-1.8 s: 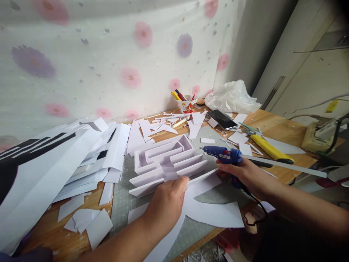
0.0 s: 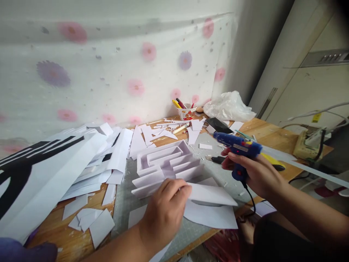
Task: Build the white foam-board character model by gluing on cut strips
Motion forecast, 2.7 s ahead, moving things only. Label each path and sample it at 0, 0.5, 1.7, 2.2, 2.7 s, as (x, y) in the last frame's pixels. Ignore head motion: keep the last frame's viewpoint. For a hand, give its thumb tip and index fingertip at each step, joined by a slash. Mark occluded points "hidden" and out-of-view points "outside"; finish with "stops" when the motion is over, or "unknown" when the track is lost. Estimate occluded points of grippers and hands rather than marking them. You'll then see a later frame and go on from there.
blue hot glue gun: (239, 146) (248, 160) (243, 167) (244, 168) (244, 170)
white rectangular foam-board strip: (210, 194) (188, 179) (192, 185) stops
left hand: (181, 194)/(193, 190) (191, 200)/(189, 193) (194, 203)/(189, 199) (193, 202)/(189, 198) (192, 200)/(188, 198)
right hand: (229, 154)/(226, 154) (231, 173)/(227, 166) (224, 178)/(227, 172) (227, 179)/(228, 172) (227, 183)/(224, 175)

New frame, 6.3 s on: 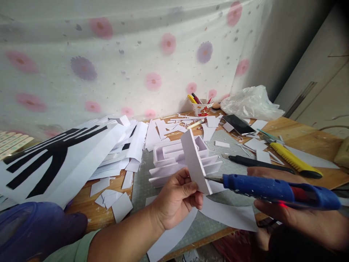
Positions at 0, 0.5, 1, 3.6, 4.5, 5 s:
blue hot glue gun: hidden (276, 193) (274, 188) (279, 191) (297, 158) (295, 122)
white rectangular foam-board strip: (195, 162) (194, 160) (195, 162) (195, 160) (198, 165) (203, 165)
left hand: (200, 183)/(196, 181) (199, 181)/(196, 178) (199, 183)/(197, 180) (198, 180)/(196, 178) (198, 180)/(196, 176) (194, 175)/(194, 170)

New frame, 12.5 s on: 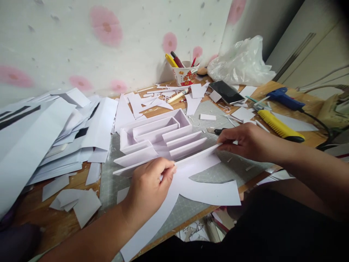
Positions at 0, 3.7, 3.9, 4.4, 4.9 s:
white rectangular foam-board strip: (196, 159) (185, 162) (192, 160) stops

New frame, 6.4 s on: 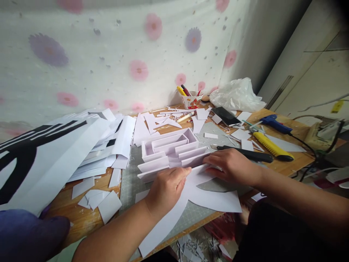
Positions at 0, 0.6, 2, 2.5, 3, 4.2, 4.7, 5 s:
white rectangular foam-board strip: (198, 170) (204, 169) hidden hidden (195, 163) (204, 169) stops
right hand: (209, 169)/(206, 167) (222, 163)/(217, 162) unknown

